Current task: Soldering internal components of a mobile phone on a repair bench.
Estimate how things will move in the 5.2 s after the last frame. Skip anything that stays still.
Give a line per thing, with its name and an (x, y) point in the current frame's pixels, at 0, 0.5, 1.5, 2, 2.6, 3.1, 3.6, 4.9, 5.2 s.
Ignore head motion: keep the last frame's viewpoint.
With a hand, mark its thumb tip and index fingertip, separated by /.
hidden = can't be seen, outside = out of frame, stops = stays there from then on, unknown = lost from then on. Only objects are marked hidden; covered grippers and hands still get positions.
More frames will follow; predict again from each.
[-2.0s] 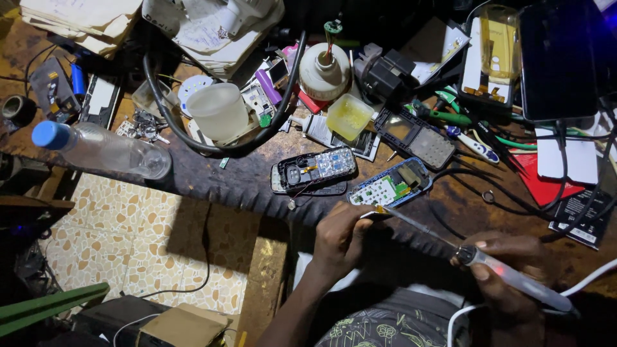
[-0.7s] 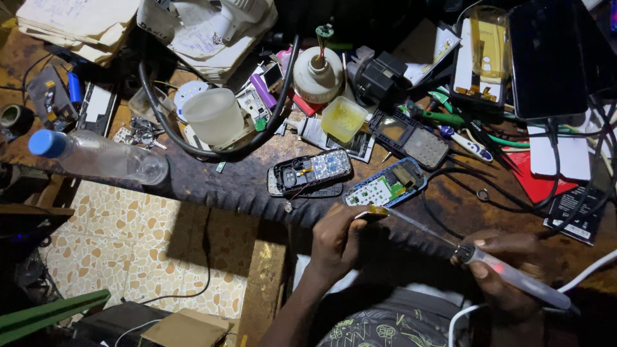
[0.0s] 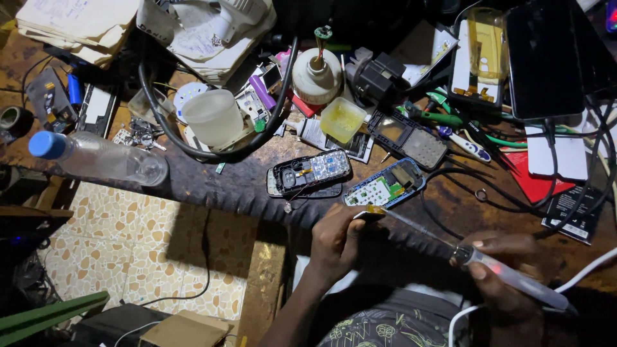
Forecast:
soldering iron with translucent handle: (482, 261) (484, 260) (502, 251) (495, 262) (454, 240) (456, 242) (483, 264) (467, 262) (468, 260)
small white-backed LCD screen with ribbon cable: (367, 215) (368, 216) (375, 212) (374, 203) (386, 248) (376, 233) (370, 205) (374, 201) (375, 202)
left hand: (358, 224)/(373, 213) (359, 224)/(374, 214) (381, 225)/(372, 202) (376, 214)/(367, 192) (389, 264)/(383, 234) (368, 242)/(376, 216) (378, 208)/(370, 186) stops
right hand: (474, 264)/(485, 249) (474, 264)/(486, 247) (496, 254)/(505, 239) (488, 269)/(495, 246) (407, 267)/(441, 241) (411, 254)/(433, 229) (473, 270)/(490, 248) (462, 266)/(468, 248) (462, 263)/(470, 248)

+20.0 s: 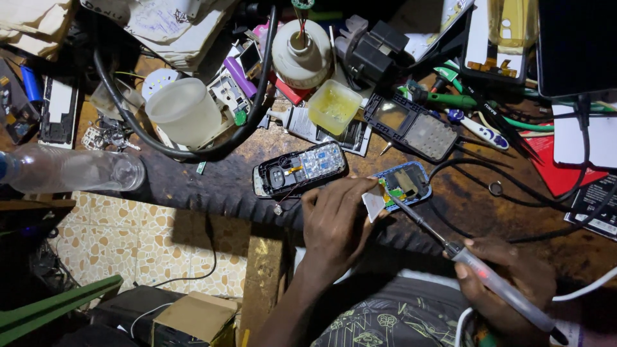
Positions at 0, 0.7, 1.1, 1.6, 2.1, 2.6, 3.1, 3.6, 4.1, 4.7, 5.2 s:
right hand: (463, 264)/(471, 249) (460, 264)/(469, 249) (460, 264)/(468, 249) (461, 262)/(469, 248) (469, 275)/(480, 251) (464, 273)/(482, 253) (460, 269)/(473, 251) (459, 267)/(475, 252) (457, 270)/(470, 250) (457, 266)/(470, 249) (456, 263)/(470, 250)

